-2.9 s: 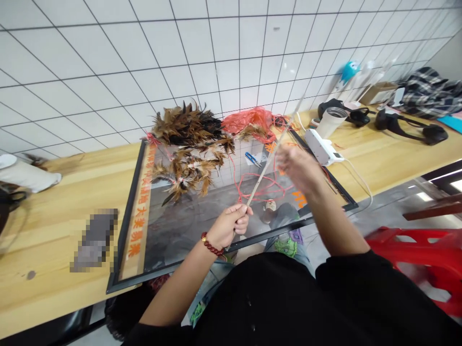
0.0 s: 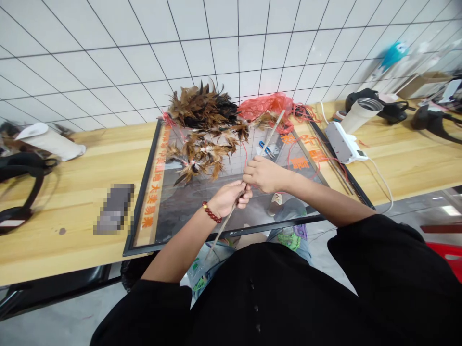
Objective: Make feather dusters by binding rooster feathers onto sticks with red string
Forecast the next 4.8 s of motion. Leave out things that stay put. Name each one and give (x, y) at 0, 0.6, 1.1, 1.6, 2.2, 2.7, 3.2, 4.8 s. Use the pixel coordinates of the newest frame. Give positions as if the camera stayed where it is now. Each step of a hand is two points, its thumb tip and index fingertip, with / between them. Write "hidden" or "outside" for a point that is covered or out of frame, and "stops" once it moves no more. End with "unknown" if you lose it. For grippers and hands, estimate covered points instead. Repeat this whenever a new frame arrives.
thin wooden stick: (225, 223) (222, 202) (227, 193) (231, 184) (230, 173) (225, 189) (247, 194) (272, 137)
thin wooden stick: (269, 140) (276, 136) (231, 191) (233, 173) (266, 157) (242, 178) (252, 179) (279, 136)
left hand: (250, 183)/(247, 189) (236, 157)/(236, 166) (199, 137)/(206, 147) (220, 143)/(222, 147) (240, 169)/(240, 177) (212, 135)/(216, 146) (243, 151)/(246, 152) unknown
right hand: (250, 184)/(249, 182) (241, 158)/(243, 156) (223, 183)/(220, 187) (241, 182)/(238, 178) (287, 146)/(281, 148) (249, 187)/(247, 191) (249, 185)/(250, 191) (278, 149)/(281, 142)

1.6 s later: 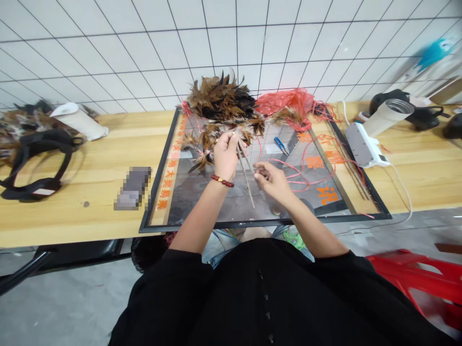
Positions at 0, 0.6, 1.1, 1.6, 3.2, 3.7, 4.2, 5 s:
red string: (296, 175) (296, 175) (296, 175) (296, 175) (296, 175) (299, 167) (333, 142) (312, 212)
thin wooden stick: (245, 176) (247, 164) (239, 180) (260, 187) (289, 133) (288, 146) stops
thin wooden stick: (249, 165) (284, 152) (257, 170) (266, 173) (296, 133) (293, 144) stops
left hand: (239, 134)/(241, 138) (257, 162)/(256, 169) (232, 125)/(235, 136) (260, 144)/(263, 145) unknown
right hand: (255, 175)/(252, 171) (307, 143)/(299, 144) (263, 180)/(260, 185) (262, 179)/(262, 185) (293, 146)/(297, 139) (291, 172)/(289, 173) (292, 175)/(286, 174) unknown

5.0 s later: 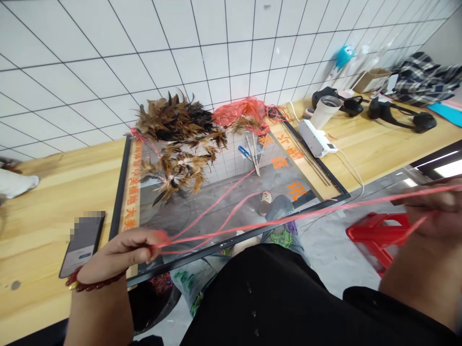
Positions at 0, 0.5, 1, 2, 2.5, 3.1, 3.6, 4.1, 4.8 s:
red string: (278, 222) (259, 217) (224, 225) (232, 213) (252, 203) (267, 171) (304, 144) (324, 165) (324, 165)
left hand: (150, 246)/(153, 255) (180, 212)/(179, 210) (192, 205)/(190, 206) (129, 236)/(138, 249) (154, 215)/(158, 228) (218, 174)/(217, 173) (221, 180)/(221, 179) stops

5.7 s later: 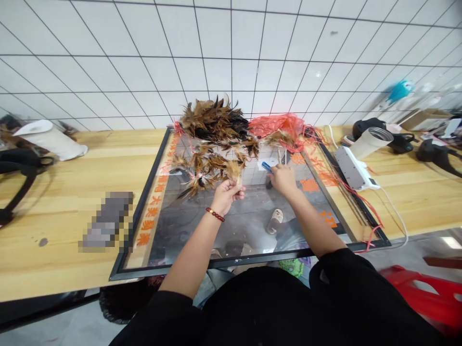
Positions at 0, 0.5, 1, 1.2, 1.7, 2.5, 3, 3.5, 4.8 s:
red string: (361, 200) (361, 200) (361, 200) (361, 200) (361, 200) (361, 200) (361, 200) (361, 200) (307, 167)
thin wooden stick: (279, 157) (279, 157) (279, 157) (279, 157) (284, 164) (249, 212) (249, 214) (236, 220) (246, 206)
small tuft of brown feathers: (234, 171) (250, 176) (252, 179) (252, 179) (226, 167) (217, 167) (211, 169) (208, 167) (261, 135)
left hand: (244, 185)/(237, 185) (249, 189)/(247, 192) (253, 192)/(249, 195) (254, 192)/(250, 195) (236, 179)/(233, 181) (228, 179)/(229, 178) (229, 177)/(229, 177) (218, 176)/(220, 177) (265, 152)/(263, 161)
right hand: (270, 174)/(271, 172) (246, 181)/(246, 189) (248, 183)/(249, 188) (246, 184)/(249, 190) (283, 174)/(288, 174) (246, 211)/(248, 208) (246, 213)/(247, 210) (294, 169)/(291, 169) (306, 172)/(301, 174)

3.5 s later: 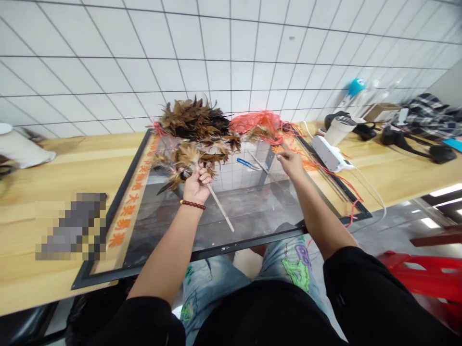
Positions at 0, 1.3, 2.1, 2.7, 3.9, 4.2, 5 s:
red string: (346, 185) (284, 150) (357, 160) (269, 182) (252, 195) (252, 197) (247, 189)
thin wooden stick: (218, 204) (224, 181) (208, 171) (215, 169) (212, 164) (219, 174) (208, 181)
small tuft of brown feathers: (188, 157) (233, 112) (239, 136) (242, 147) (233, 137) (247, 151) (210, 125)
left hand: (199, 167)/(201, 166) (238, 130)/(238, 138) (234, 153)/(229, 159) (241, 162)/(234, 168) (230, 152)/(231, 154) (243, 163)/(237, 167) (218, 145)/(218, 146)
right hand: (274, 157)/(272, 158) (282, 152)/(280, 156) (332, 136)/(324, 148) (247, 172)/(244, 167) (242, 161)/(245, 167) (242, 160)/(244, 166) (239, 186)/(241, 188)

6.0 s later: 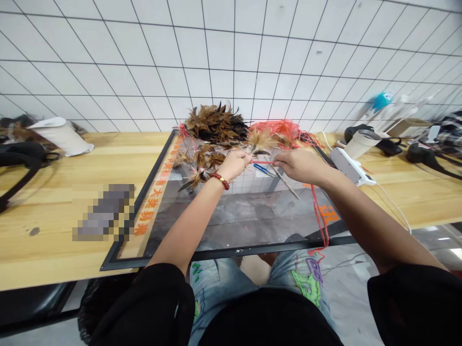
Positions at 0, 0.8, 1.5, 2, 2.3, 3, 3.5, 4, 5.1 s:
red string: (315, 197) (307, 194) (323, 186) (309, 197) (305, 211) (260, 166) (284, 219) (285, 208) (281, 208)
thin wooden stick: (235, 168) (250, 180) (238, 173) (253, 174) (227, 176) (240, 161) (240, 161) (245, 165) (242, 186)
small tuft of brown feathers: (263, 142) (285, 171) (273, 148) (296, 157) (273, 157) (272, 137) (271, 135) (276, 134) (268, 135)
left hand: (254, 157)/(250, 165) (277, 181)/(267, 187) (262, 166)/(257, 173) (272, 171)/(270, 180) (256, 167)/(257, 172) (261, 151)/(257, 160) (259, 150)/(256, 151) (269, 151)/(261, 154) (263, 146)/(257, 154)
right hand: (276, 163)/(275, 167) (276, 149)/(276, 154) (304, 137)/(299, 142) (278, 154)/(281, 159) (270, 188)/(266, 189) (259, 176)/(252, 177) (265, 172)/(258, 172) (275, 154)/(267, 157) (262, 154)/(262, 159)

